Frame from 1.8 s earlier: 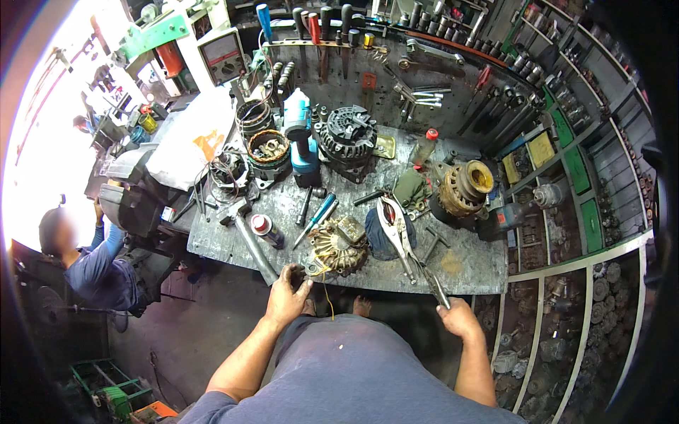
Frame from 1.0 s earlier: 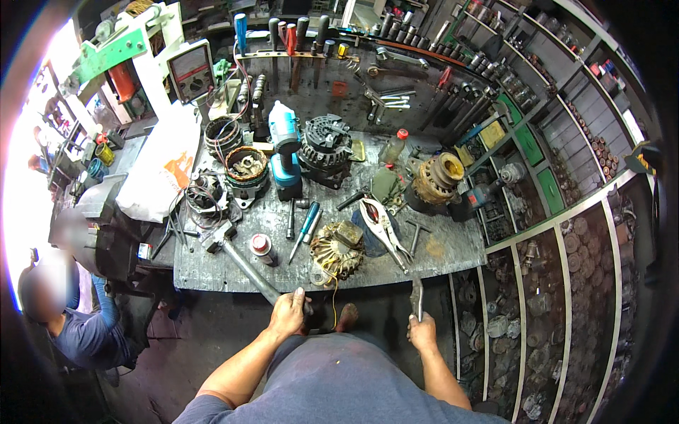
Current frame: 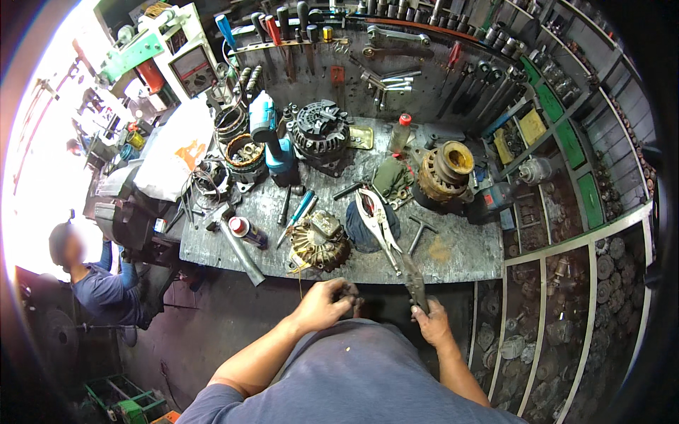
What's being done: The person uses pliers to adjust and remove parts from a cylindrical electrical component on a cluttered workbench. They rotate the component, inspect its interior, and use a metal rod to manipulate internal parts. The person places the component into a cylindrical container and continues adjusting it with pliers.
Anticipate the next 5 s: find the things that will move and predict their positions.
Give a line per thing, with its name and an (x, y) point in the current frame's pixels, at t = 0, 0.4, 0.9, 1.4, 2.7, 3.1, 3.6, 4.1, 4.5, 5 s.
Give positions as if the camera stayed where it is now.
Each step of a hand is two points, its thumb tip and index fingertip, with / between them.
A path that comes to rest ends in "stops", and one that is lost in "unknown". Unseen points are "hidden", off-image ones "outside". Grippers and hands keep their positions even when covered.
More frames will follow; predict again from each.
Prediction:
dark long-nose locking pliers: (416, 286) (374, 279) (357, 277) stops
left hand: (350, 301)/(353, 293) (370, 278)/(375, 281) (353, 271)/(358, 280) (356, 273)/(366, 281) (367, 270)/(370, 278) (363, 270)/(365, 278) stops
right hand: (412, 308)/(413, 304) (384, 309)/(363, 298) (364, 298)/(345, 299) (353, 293)/(335, 303) (368, 297)/(352, 311) (364, 325)/(372, 331) (364, 300)/(348, 303) (372, 319)/(366, 332) (381, 313)/(375, 328) (365, 293)/(336, 312)

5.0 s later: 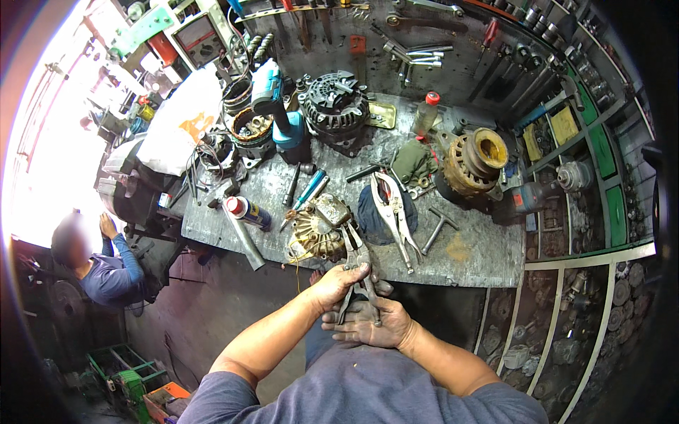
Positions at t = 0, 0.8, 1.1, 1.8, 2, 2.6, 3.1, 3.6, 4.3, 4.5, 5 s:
left hand: (367, 263)/(374, 277) (368, 274)/(374, 287) (376, 287)/(370, 294) (360, 282)/(355, 271) (339, 265)/(326, 239) (322, 205)/(321, 197) stops
right hand: (370, 291)/(336, 308) (366, 294)/(334, 312) (360, 301)/(342, 311) (351, 302)/(342, 294) (353, 272)/(340, 287) (345, 275)/(336, 293) (345, 275)/(335, 294) (346, 275)/(337, 294) (348, 273)/(341, 294) (349, 274)/(343, 295) (356, 269)/(355, 292)

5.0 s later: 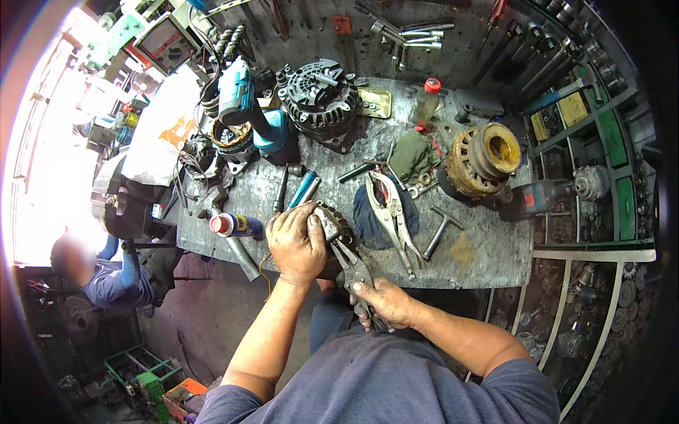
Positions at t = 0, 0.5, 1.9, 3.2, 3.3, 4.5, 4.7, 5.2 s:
dark long-nose locking pliers: (359, 280) (362, 278) (441, 296) (380, 290) (380, 288) (367, 288) stops
left hand: (314, 218)/(312, 205) (312, 217)/(312, 206) (315, 262)/(339, 225) (386, 303)/(391, 285) (382, 298)/(388, 282) (367, 289)/(385, 282) (367, 282)/(385, 281) (372, 286)/(390, 284)
right hand: (352, 281)/(353, 302) (358, 279)/(358, 300) (429, 311)/(425, 298) (396, 327)/(370, 309) (392, 325)/(368, 307) (377, 301)/(356, 317) (376, 305)/(358, 319) (380, 301)/(360, 323)

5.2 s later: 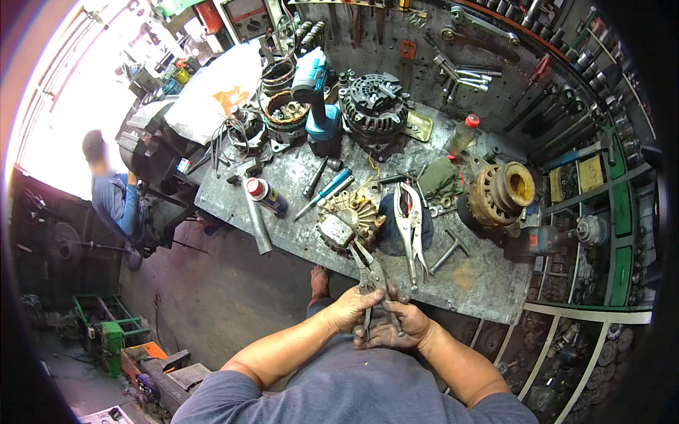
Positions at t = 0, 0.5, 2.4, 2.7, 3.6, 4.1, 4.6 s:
dark long-nose locking pliers: (373, 284) (372, 282) (351, 288) (351, 286) (358, 285) (365, 282) (357, 284)
left hand: (379, 283)/(394, 289) (390, 282)/(390, 295) (354, 219)/(350, 195) (355, 218)/(350, 196) (354, 217)/(349, 195) (351, 216)/(343, 192) (368, 255)/(314, 203)
right hand: (382, 301)/(357, 318) (376, 310)/(364, 319) (351, 289)/(339, 304) (351, 289)/(340, 306) (357, 287)/(349, 307) (364, 283)/(357, 303) (356, 287)/(346, 303)

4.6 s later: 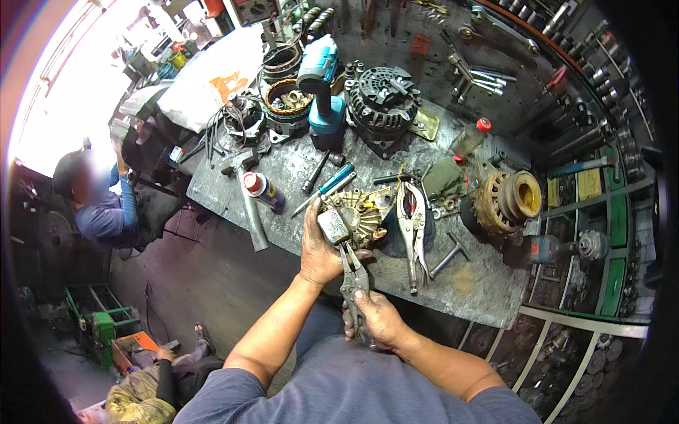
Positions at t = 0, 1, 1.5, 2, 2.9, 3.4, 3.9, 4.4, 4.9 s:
dark long-nose locking pliers: (356, 286) (352, 284) (362, 284) (362, 283) (445, 276) stops
brass-colored finned alternator housing with yellow wire: (351, 220) (351, 221) (356, 221) (359, 217) (348, 191) (347, 187) (347, 188) (345, 186) (341, 184)
left hand: (368, 256)/(314, 200) (368, 248)/(319, 204) (361, 253)/(322, 197) (369, 241)/(324, 206) (361, 192)/(326, 165) (357, 186)/(330, 162) (353, 185)/(336, 164) stops
right hand: (355, 289)/(344, 305) (351, 288)/(341, 308) (361, 286)/(355, 306) (366, 284)/(352, 303) (436, 286)/(436, 283) (437, 283)/(437, 283) stops

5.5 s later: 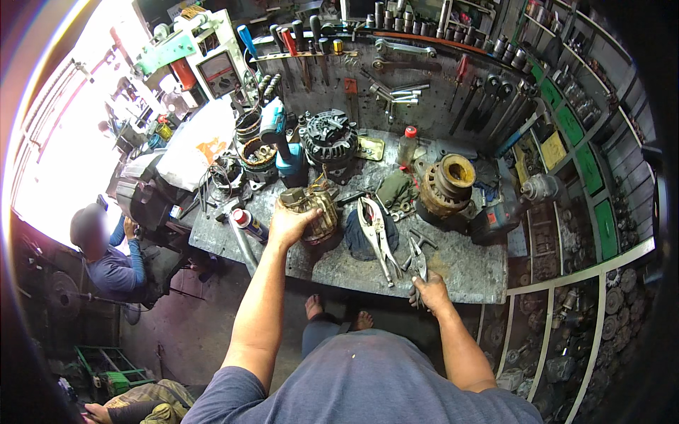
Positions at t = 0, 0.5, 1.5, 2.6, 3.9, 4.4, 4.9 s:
brass-colored finned alternator housing with yellow wire: (311, 214) (312, 219) (310, 218) (318, 235) (318, 235) hidden hidden
left hand: (319, 211)/(303, 196) (324, 226)/(295, 203) (321, 223)/(294, 201) (291, 316)/(264, 295) (282, 412)/(282, 418) (314, 402)/(316, 405) (328, 420)/(327, 421)
right hand: (414, 277)/(414, 278) (415, 276)/(415, 279) (425, 269)/(433, 254) (365, 285)/(365, 262) (252, 283)/(263, 290) (247, 243)/(254, 252) (260, 214)/(260, 220)

